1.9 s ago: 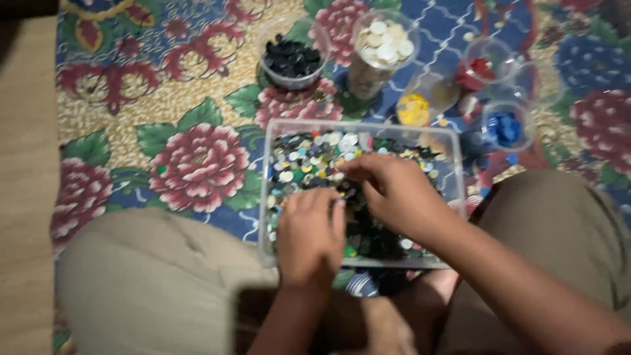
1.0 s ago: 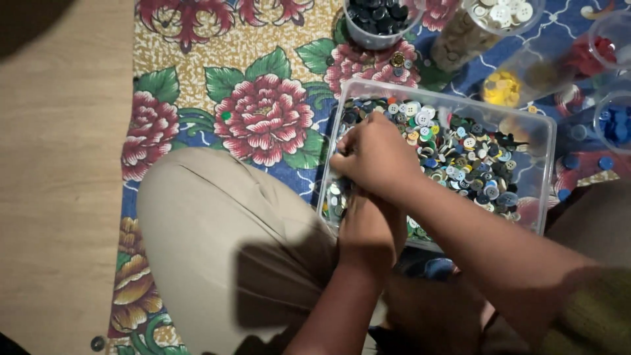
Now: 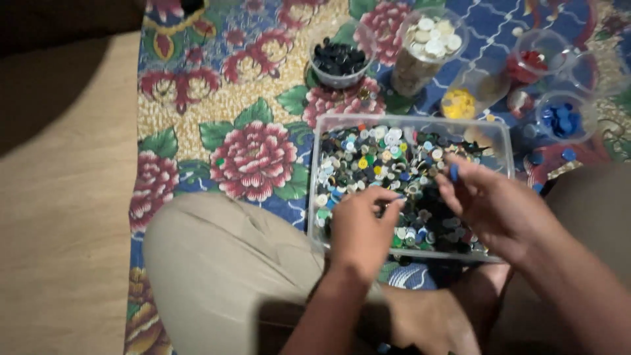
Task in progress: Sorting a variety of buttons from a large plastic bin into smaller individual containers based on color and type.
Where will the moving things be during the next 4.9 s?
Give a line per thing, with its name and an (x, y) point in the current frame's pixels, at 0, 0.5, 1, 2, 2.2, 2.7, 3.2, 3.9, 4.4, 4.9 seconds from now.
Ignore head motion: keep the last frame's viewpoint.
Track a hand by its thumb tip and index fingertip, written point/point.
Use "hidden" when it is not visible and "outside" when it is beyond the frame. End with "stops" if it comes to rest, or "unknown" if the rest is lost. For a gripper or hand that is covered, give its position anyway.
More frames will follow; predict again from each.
blue buttons: (454, 174) (472, 196) hidden hidden hidden hidden hidden hidden hidden hidden
left hand: (396, 208)/(395, 200) (444, 188)/(442, 171) (408, 223)/(407, 204) (392, 205)/(397, 207) (414, 230)/(421, 219) (404, 211)/(412, 195) (405, 212)/(420, 195) (446, 181)/(449, 171) (425, 186)/(425, 178) (398, 204)/(401, 197)
right hand: (464, 173)/(450, 160) (494, 186)/(472, 177) (613, 114)/(567, 112) (488, 197)/(463, 180) (460, 217)/(450, 193) (449, 210)/(440, 190) (478, 181)/(475, 162) (463, 189)/(453, 172) (469, 178)/(464, 158) (465, 181)/(459, 182)

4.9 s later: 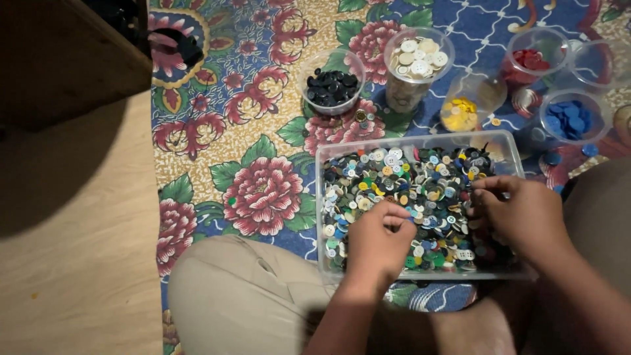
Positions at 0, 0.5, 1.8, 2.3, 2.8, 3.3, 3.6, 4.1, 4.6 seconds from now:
small blue button: (411, 219) hidden hidden (452, 197) hidden hidden hidden hidden hidden
left hand: (406, 228)/(410, 219) (407, 239)/(409, 231) (385, 227)/(392, 220) (439, 206)/(450, 196) (398, 205)/(383, 173) (383, 216)/(375, 187) (393, 216)/(389, 174) (412, 237)/(404, 202) (389, 236)/(394, 217)
right hand: (481, 195)/(475, 194) (468, 191)/(467, 176) (443, 192)/(445, 185) (462, 216)/(438, 195) (511, 113)/(496, 69) (488, 173)/(473, 149) (426, 217)/(404, 183) (446, 213)/(414, 182) (445, 205)/(439, 186)

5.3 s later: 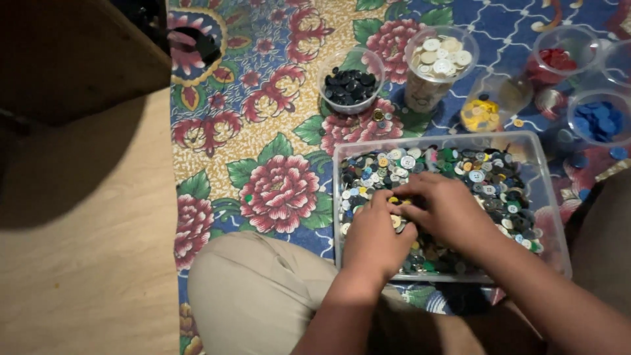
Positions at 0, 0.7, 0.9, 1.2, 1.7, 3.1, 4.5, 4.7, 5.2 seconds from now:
yellow buttons: (394, 200) (458, 189) (480, 186) (481, 195) (484, 212) hidden hidden hidden hidden
left hand: (410, 227)/(390, 199) (386, 203)/(387, 198) (384, 205)/(387, 202) (387, 209)/(391, 207) (424, 211)/(438, 208) (404, 230)/(399, 192) (404, 220)/(424, 201) (409, 225)/(404, 239) (424, 223)/(423, 231)
right hand: (402, 212)/(393, 196) (479, 179)/(466, 167) (491, 178)/(481, 161) (496, 186)/(486, 163) (495, 195)/(474, 178) (454, 211)/(430, 190) (503, 217)/(463, 196) (523, 224)/(482, 228) (514, 236)/(480, 243)

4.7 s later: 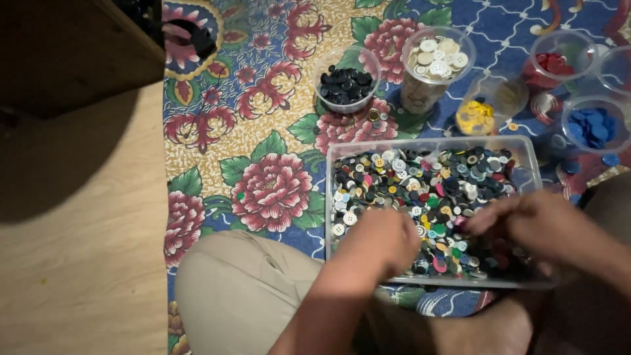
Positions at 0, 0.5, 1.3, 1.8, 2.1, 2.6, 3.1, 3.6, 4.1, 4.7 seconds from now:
left hand: (404, 231)/(399, 246) (419, 229)/(418, 238) (403, 224)/(412, 207) (395, 249)/(399, 229) (383, 265)/(390, 246) (386, 267)/(392, 250) (383, 262)/(388, 247) (383, 259)/(391, 247) (386, 259)/(392, 243) (423, 210)/(431, 181)
right hand: (518, 231)/(478, 234) (509, 243)/(475, 250) (447, 188)/(444, 165) (491, 221)/(464, 206) (436, 252)/(418, 238) (469, 211)/(472, 178) (455, 258)/(421, 233) (459, 235)/(462, 218) (454, 229)/(458, 220) (492, 213)/(489, 215)

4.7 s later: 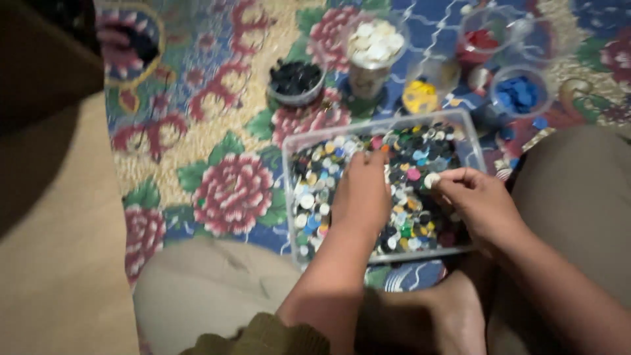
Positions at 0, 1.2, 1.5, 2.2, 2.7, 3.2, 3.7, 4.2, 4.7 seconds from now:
cream white buttons: (432, 180) (432, 178) (437, 205) (381, 50) hidden hidden hidden hidden hidden
left hand: (380, 189)/(384, 161) (418, 184)/(422, 176) (417, 207)/(418, 202) (357, 204)/(360, 192) (344, 197)/(346, 183) (359, 241)/(361, 253) (356, 244)/(363, 221) (353, 168)/(356, 152) (357, 176)/(359, 179)
right hand: (441, 184)/(438, 187) (453, 209)/(428, 179) (449, 192)/(413, 175) (448, 2)/(396, 28) (414, 113)/(399, 129) (409, 250)/(385, 252) (463, 186)/(437, 185) (413, 142)/(423, 138) (408, 148)/(413, 152)

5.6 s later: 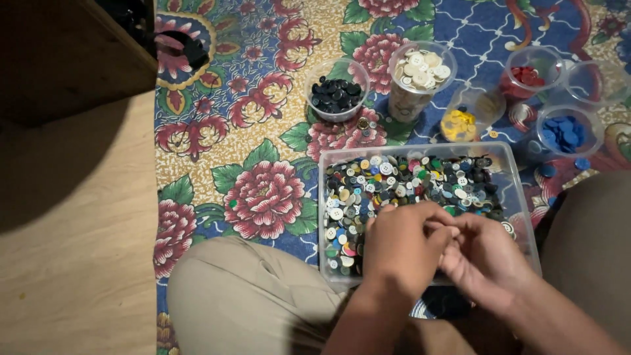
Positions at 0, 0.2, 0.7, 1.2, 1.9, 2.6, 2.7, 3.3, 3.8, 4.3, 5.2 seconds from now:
yellow buttons: hidden (443, 225) (545, 223) (515, 205) (479, 182) hidden hidden hidden hidden hidden hidden
left hand: (445, 231)/(448, 229) (454, 233)/(451, 205) (468, 236)/(469, 236) (392, 219)/(396, 220) (453, 187)/(445, 163) (399, 227)/(394, 204) (398, 229)/(394, 203) (400, 226)/(402, 206) (428, 175)/(428, 164) (438, 168)/(442, 163) (465, 170)/(449, 143)
right hand: (454, 221)/(439, 223) (464, 214)/(444, 210) (552, 201)/(523, 188) (424, 236)/(445, 217) (499, 165)/(481, 156) (448, 202)/(440, 191) (444, 200)/(445, 191) (450, 193)/(449, 189) (481, 185)/(477, 189) (489, 183)/(482, 180) (517, 151)/(521, 151)

